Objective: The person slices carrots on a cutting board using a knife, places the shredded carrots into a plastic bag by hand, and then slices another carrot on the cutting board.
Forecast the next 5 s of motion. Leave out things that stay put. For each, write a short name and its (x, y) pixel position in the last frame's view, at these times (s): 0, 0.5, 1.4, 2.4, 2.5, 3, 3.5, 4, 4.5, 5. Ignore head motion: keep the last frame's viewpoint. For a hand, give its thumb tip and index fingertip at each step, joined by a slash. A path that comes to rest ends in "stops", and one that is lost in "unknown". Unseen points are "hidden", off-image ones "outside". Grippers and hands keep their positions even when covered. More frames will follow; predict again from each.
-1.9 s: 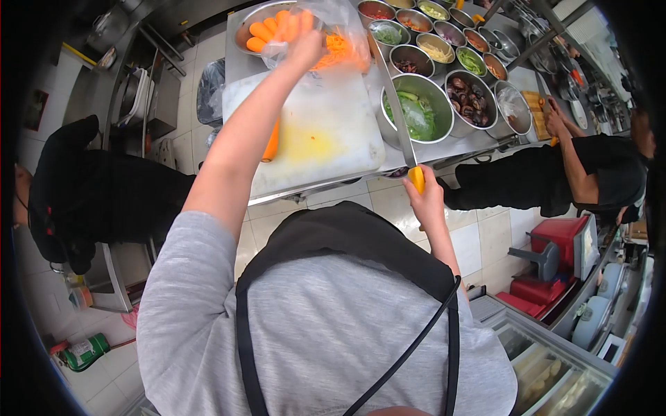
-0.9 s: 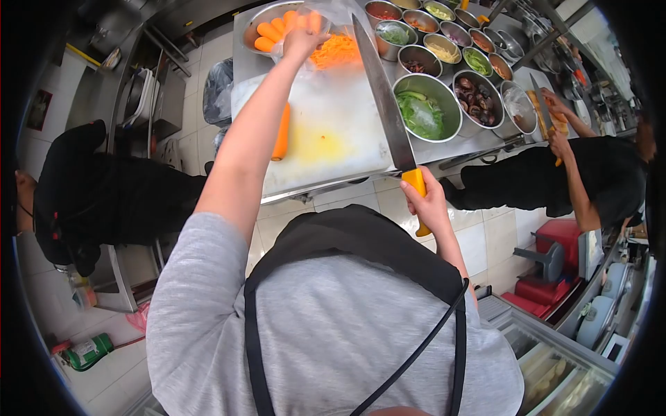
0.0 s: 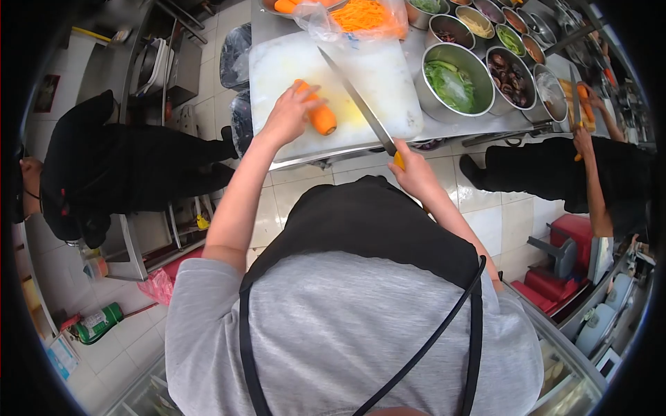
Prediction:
long knife with yellow handle: (366, 112) (359, 113) (350, 104) (395, 88) (390, 92) (381, 114) (367, 120) (367, 117) (362, 119) (354, 107)
large peeled carrot: (315, 108) (325, 123) (321, 121) (328, 123) (328, 123) (324, 121) (337, 102) (345, 96) stops
left hand: (307, 113)/(320, 95) (343, 120)/(336, 104) (342, 118)/(340, 106) (363, 93)/(360, 84) (338, 80)/(332, 75) (325, 124)/(319, 105) (337, 120)/(345, 106) (348, 120)/(351, 108) stops
right hand: (392, 161)/(394, 137) (389, 164)/(394, 150) (382, 156)/(390, 146) (413, 147)/(429, 139) (413, 153)/(428, 143) (407, 163)/(416, 151) (404, 171)/(411, 161) (410, 171)/(413, 162) (418, 186)/(411, 163) (394, 158)/(394, 148)

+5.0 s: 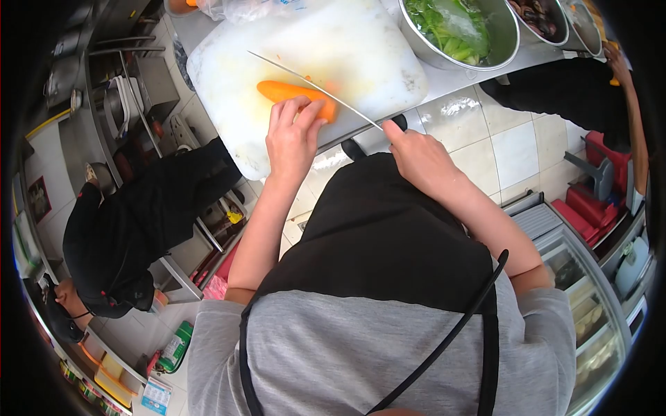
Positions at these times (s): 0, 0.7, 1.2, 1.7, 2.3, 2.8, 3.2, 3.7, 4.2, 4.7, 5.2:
long knife with yellow handle: (325, 94) (327, 100) (312, 104) (307, 100) (314, 115) (300, 96) (310, 118) (299, 100) (306, 118) (300, 107) (300, 107)
large peeled carrot: (299, 98) (296, 98) (281, 109) (281, 113) (281, 114) (280, 115) (279, 117) (276, 116) stops
left hand: (320, 118)/(320, 102) (319, 117)/(317, 102) (307, 120)/(305, 106) (310, 126)/(306, 111) unknown
right hand: (397, 146)/(395, 133) (412, 167)/(401, 147) (390, 159)/(387, 146) (388, 150)/(381, 136) (410, 183)/(399, 164) (372, 145)/(369, 131) (409, 184)/(396, 166) (372, 152)/(371, 138) (402, 181)/(389, 162) (385, 165)/(376, 150) (389, 168)/(377, 149)

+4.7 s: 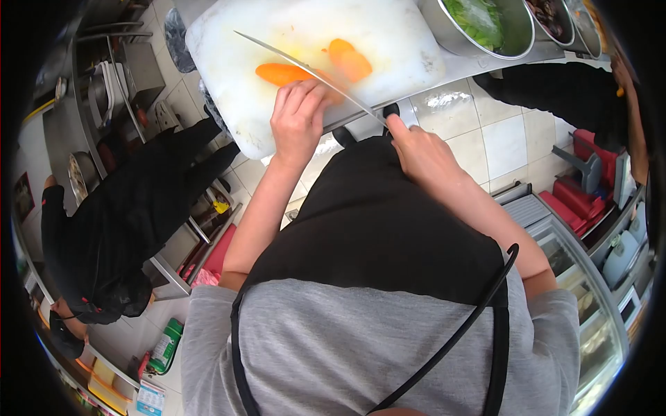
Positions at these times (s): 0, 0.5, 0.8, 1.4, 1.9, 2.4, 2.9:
long knife with yellow handle: (318, 77) (323, 75) (327, 91) (312, 69) (323, 92) (316, 78) (327, 76)
right hand: (407, 142)/(399, 126) (414, 145)/(403, 124) (425, 167)/(415, 149) (383, 126)/(382, 111) (404, 162)/(408, 148) (389, 144)/(391, 131) (387, 135)/(391, 116)

